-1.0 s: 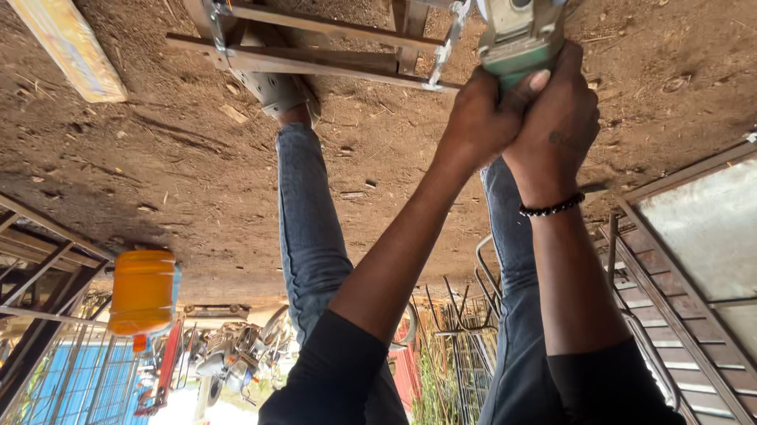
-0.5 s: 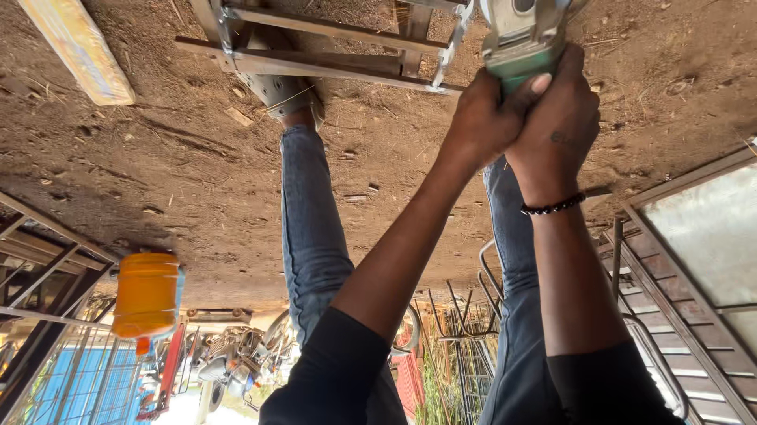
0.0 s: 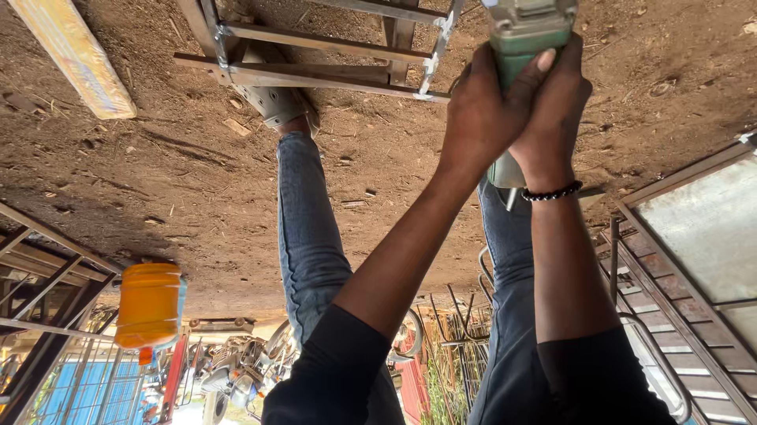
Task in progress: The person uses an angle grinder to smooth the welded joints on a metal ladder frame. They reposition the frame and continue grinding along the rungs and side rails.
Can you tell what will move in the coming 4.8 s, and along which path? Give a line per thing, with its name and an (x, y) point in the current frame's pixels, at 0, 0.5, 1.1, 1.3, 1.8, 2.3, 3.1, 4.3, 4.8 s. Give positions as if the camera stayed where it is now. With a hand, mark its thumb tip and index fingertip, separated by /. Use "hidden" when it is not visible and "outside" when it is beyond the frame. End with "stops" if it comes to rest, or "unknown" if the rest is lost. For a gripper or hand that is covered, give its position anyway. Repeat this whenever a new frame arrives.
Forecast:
green angle grinder: (529, 47) (502, 49) (496, 41) (486, 49) (507, 34) (481, 53) (507, 38) (537, 97) (515, 100)
left hand: (549, 60)/(498, 59) (537, 58)/(483, 55) (523, 58)/(466, 69) (527, 38)/(471, 42) (535, 53)/(479, 56) (515, 55)/(460, 73) (534, 55)/(486, 55) (549, 120)/(497, 112) (537, 116)/(497, 119)
right hand: (503, 62)/(537, 42) (492, 52)/(519, 30) (486, 51)/(503, 32) (488, 39)/(506, 23) (513, 42)/(508, 37) (491, 42)/(507, 33) (505, 42)/(529, 23) (540, 112)/(530, 104) (517, 113)/(521, 95)

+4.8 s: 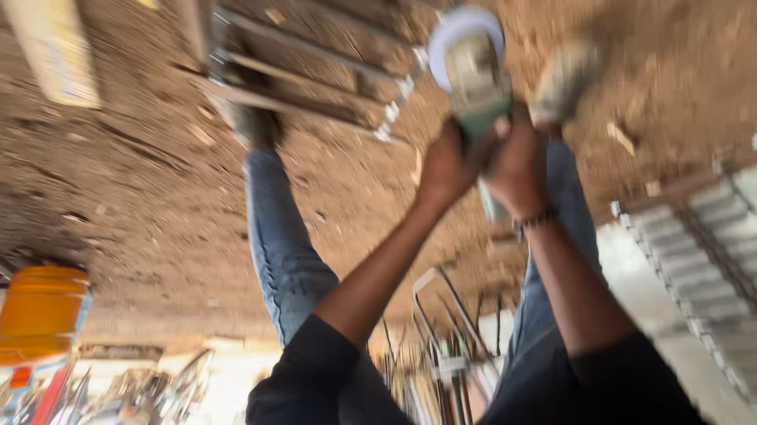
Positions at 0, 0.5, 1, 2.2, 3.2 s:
green angle grinder: (483, 116) (479, 106) (479, 102) (485, 101) (500, 96)
left hand: (501, 130)/(464, 134) (492, 114)/(469, 110) (497, 114)/(467, 111) (506, 113)/(473, 119) (516, 102)/(490, 93)
right hand: (484, 126)/(488, 112) (471, 115)/(495, 91) (473, 113)/(495, 92) (479, 116)/(497, 91) (490, 105)/(519, 70)

